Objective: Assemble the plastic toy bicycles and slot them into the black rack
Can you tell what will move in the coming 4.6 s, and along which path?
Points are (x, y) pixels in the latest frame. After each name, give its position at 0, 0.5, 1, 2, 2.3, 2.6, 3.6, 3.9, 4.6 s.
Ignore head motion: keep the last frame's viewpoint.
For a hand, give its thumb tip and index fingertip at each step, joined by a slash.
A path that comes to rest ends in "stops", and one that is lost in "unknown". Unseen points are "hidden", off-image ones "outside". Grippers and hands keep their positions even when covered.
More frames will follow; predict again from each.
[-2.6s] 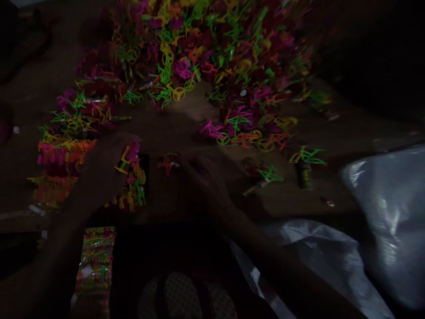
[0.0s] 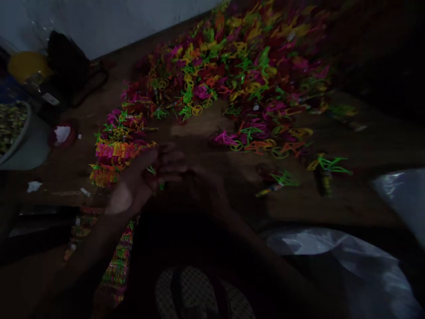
pink and yellow toy bicycle: (150, 168) (207, 157) hidden hidden hidden hidden hidden hidden hidden
red and green toy bicycle: (161, 177) (212, 172) (211, 165) (229, 159) (224, 158) (224, 167) (226, 177) (226, 180) (225, 173)
small wrapped candy stick: hidden hidden hidden hidden hidden (242, 165) (232, 178) (232, 180) hidden
left hand: (148, 141)/(170, 145) (222, 153)/(228, 157) (232, 162)/(224, 161) (234, 159)/(231, 157) (232, 158)/(227, 155) (224, 163)/(222, 162) (225, 174)/(230, 170) (228, 178)/(230, 176) (232, 188)/(228, 174)
right hand: (188, 175)/(179, 174) (211, 181)/(208, 167) (267, 172)/(256, 167) (353, 107)/(347, 127) (345, 121)/(344, 125) (238, 167)/(241, 165) (235, 182)/(234, 181) (234, 188)/(234, 187) (235, 184)/(226, 175)

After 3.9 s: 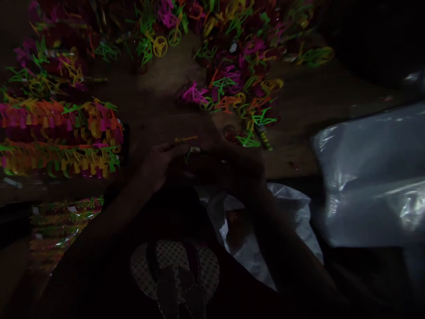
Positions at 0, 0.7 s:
left hand: (192, 148)/(194, 146) (195, 160)/(192, 144)
right hand: (198, 160)/(198, 158) (199, 154)/(190, 145)

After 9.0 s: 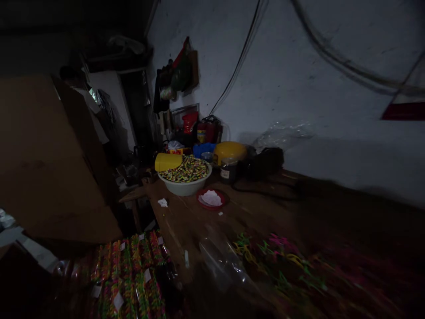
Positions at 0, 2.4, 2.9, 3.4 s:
clear plastic bag: (222, 261) (366, 253) (402, 268) outside
white paper label: hidden (239, 273) (239, 273) (237, 258)
left hand: outside (350, 226)/(377, 227) (228, 280)/(237, 273) (246, 258)/(245, 266)

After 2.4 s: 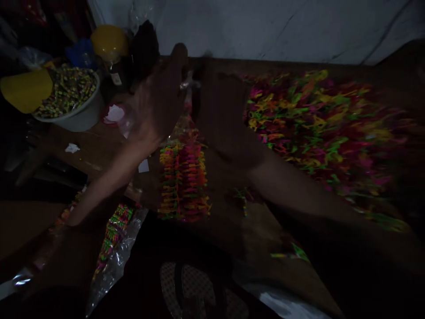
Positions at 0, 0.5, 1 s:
clear plastic bag: (186, 96) (200, 97) (210, 98)
white paper label: (143, 166) (143, 166) (141, 156)
left hand: (175, 76)/(186, 68) (146, 172)/(149, 164) (146, 152)/(148, 157)

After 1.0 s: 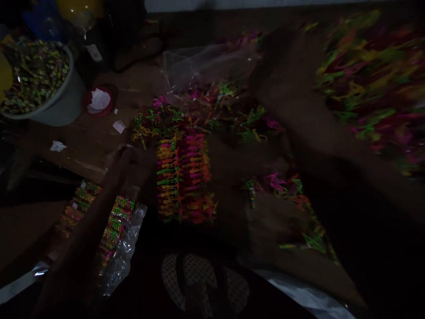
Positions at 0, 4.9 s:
racked stack of colorful toy bicycles: (185, 178) (201, 208)
clear plastic bag: (209, 74) (196, 137)
white paper label: (131, 156) (206, 202)
left hand: (137, 149)/(140, 155) (182, 180)/(182, 174)

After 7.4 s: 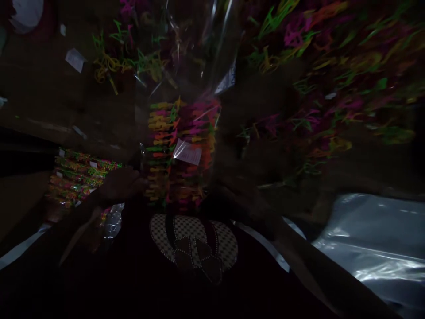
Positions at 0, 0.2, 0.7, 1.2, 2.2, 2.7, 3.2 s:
racked stack of colorful toy bicycles: (181, 153) (175, 154) (177, 151) (176, 91) (168, 87) (167, 83) (159, 106)
clear plastic bag: (186, 93) (177, 100) (175, 126) (175, 76) (167, 72) (166, 69) (156, 92)
white paper label: (188, 152) (182, 154) (182, 156) (181, 79) (176, 59) (171, 62) (162, 83)
left hand: (142, 185)/(141, 187) (135, 192)/(140, 192) (143, 210)/(138, 214) (150, 153)/(143, 159) (180, 173)/(195, 157) (169, 140)/(183, 120) (136, 160)/(135, 139)
right hand: (217, 200)/(204, 195) (218, 205)/(207, 204) (208, 219)/(199, 228) (216, 138)/(214, 141) (158, 167)/(152, 153) (157, 158)/(154, 142) (153, 162)/(148, 164)

